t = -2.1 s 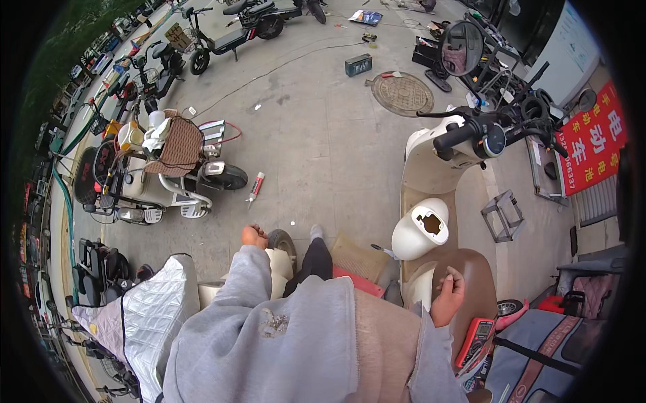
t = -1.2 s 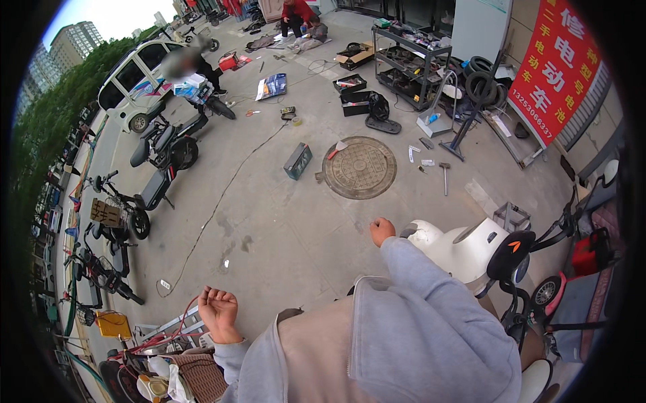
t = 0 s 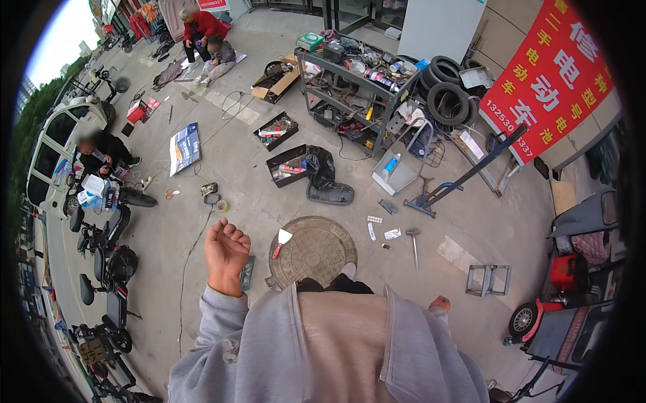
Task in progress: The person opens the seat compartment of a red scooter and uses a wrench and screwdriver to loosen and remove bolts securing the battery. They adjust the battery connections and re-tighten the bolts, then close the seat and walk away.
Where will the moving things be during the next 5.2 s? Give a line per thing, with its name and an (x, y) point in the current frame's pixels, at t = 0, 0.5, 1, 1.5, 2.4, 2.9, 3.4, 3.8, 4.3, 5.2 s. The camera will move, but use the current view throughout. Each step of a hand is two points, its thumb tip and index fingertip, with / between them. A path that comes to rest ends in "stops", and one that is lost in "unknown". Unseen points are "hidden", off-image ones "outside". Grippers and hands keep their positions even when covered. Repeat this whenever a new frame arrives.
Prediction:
left hand: (219, 222)/(222, 220) (231, 148)/(233, 146) (221, 122)/(224, 120) (234, 109)/(237, 107) (207, 225)/(208, 220) (206, 313)/(205, 310) (151, 331)/(155, 334) (114, 362)/(118, 368) (114, 392)/(113, 388) unknown
right hand: (441, 296)/(440, 298) (417, 188)/(416, 187) (393, 131)/(392, 130) (353, 94)/(351, 93) (298, 114)/(297, 117) (222, 155)/(222, 157) (133, 209)/(134, 211) (121, 271)/(123, 272) (123, 304)/(125, 304) outside

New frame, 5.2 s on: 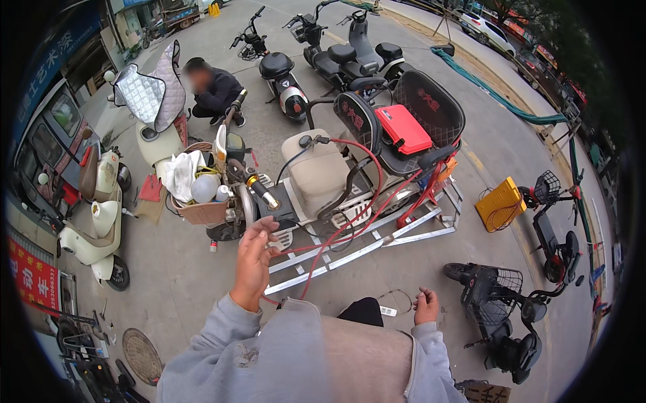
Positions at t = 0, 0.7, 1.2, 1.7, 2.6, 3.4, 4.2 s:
metal T-handle socket wrench: hidden hidden hidden hidden hidden (428, 106) (221, 258)
left hand: (260, 233)/(269, 223) (341, 100)/(319, 95) (369, 113)/(354, 97) (369, 113)/(356, 99) (371, 112)/(360, 103) (288, 78)/(267, 85) outside/(166, 393)
right hand: (421, 294)/(420, 288) (398, 155)/(403, 150) (442, 106)/(444, 102) (406, 125)/(405, 123) (391, 121)/(394, 121) (431, 101)/(426, 111) (210, 259)/(221, 270)

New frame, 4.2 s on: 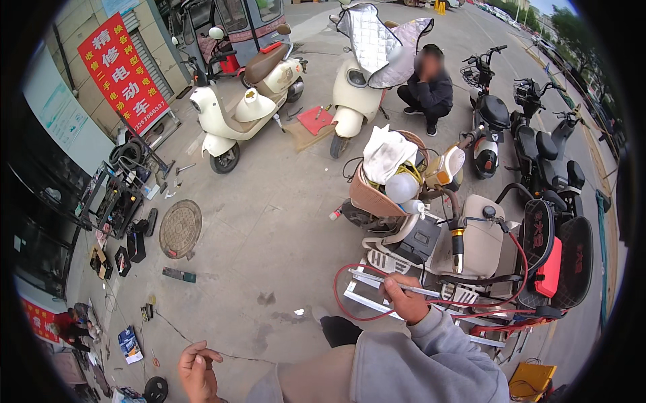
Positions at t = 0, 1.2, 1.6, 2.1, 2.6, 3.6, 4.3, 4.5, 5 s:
metal T-handle socket wrench: (396, 287) (287, 111) (295, 79) (325, 51) (339, 62) (345, 82) (335, 76) (334, 80) (329, 84)
left hand: (200, 359)/(203, 342) (187, 93)/(194, 94) (247, 23)/(258, 21) (289, 9)/(293, 10) (318, 2)/(320, 3) (385, 40)/(383, 42) (346, 72)/(346, 76) (347, 87)/(349, 91) (350, 111)/(353, 116)
right hand: (387, 281)/(381, 293) (295, 100)/(302, 107) (298, 75)/(297, 81) (325, 50)/(326, 53) (339, 59)/(339, 64) (343, 80)/(341, 81) (332, 74)/(335, 73) (333, 77)/(336, 77) (327, 80)/(327, 83)

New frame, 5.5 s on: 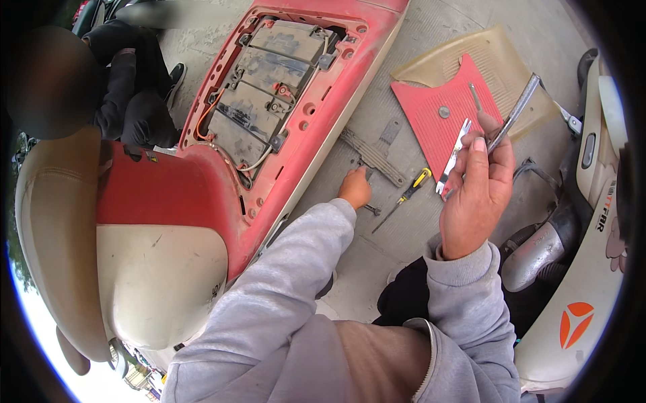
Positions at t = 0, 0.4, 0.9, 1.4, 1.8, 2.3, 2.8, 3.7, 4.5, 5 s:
metal T-handle socket wrench: (487, 126) (473, 102) outside (176, 12) outside outside outside outside outside outside
left hand: (361, 182)/(363, 168) (376, 197)/(378, 187) (296, 73)/(309, 37) (280, 56)/(292, 43) (245, 79)/(243, 68) (290, 82)/(280, 73) (296, 83)/(287, 74) (297, 82)/(289, 74) (294, 78)/(287, 74) (265, 83)/(252, 65)
right hand: (478, 140)/(479, 115) (467, 121)/(470, 98) unknown

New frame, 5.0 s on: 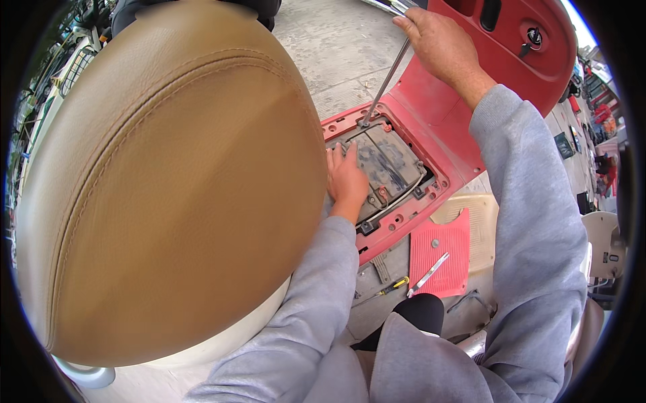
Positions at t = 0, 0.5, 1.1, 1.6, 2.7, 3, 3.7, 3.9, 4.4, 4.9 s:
metal T-handle socket wrench: (396, 64) (379, 89) (372, 89) (369, 88) (377, 82) (376, 83) (356, 101) (358, 98) (346, 107) (366, 94)
left hand: (355, 166)/(353, 145) (354, 164)/(340, 145) (356, 167)/(341, 147) (353, 132)/(354, 114) (337, 159)/(335, 149) (338, 154)/(337, 142) (338, 149)/(337, 140) (340, 149)/(339, 139) (342, 149)/(338, 139) (345, 144)/(343, 137)
right hand: (399, 22)/(413, 30) (377, 52)/(394, 61) (367, 53)/(385, 61) (358, 53)/(374, 60) (371, 49)/(373, 48) (370, 51)/(386, 56) (346, 65)/(354, 68) (350, 66)/(356, 66) (314, 74)/(336, 74) (407, 40)/(348, 52)

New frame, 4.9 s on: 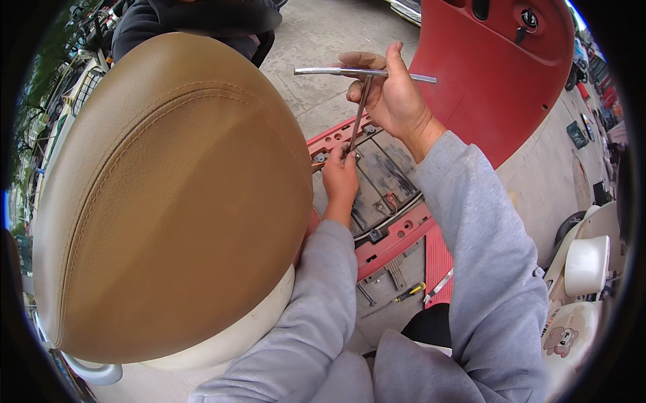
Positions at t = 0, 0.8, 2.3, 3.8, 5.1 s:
metal T-handle socket wrench: (362, 101) (428, 154) (413, 151) (403, 163) (385, 157)
left hand: (352, 151)/(350, 145) (406, 187)/(413, 185) (400, 186)/(401, 184) (393, 195)/(396, 196) (391, 197)/(393, 196)
right hand: (397, 41)/(340, 60) (402, 120)/(420, 105) (400, 95)/(418, 107) (389, 125)/(398, 103) (389, 111)/(372, 130)

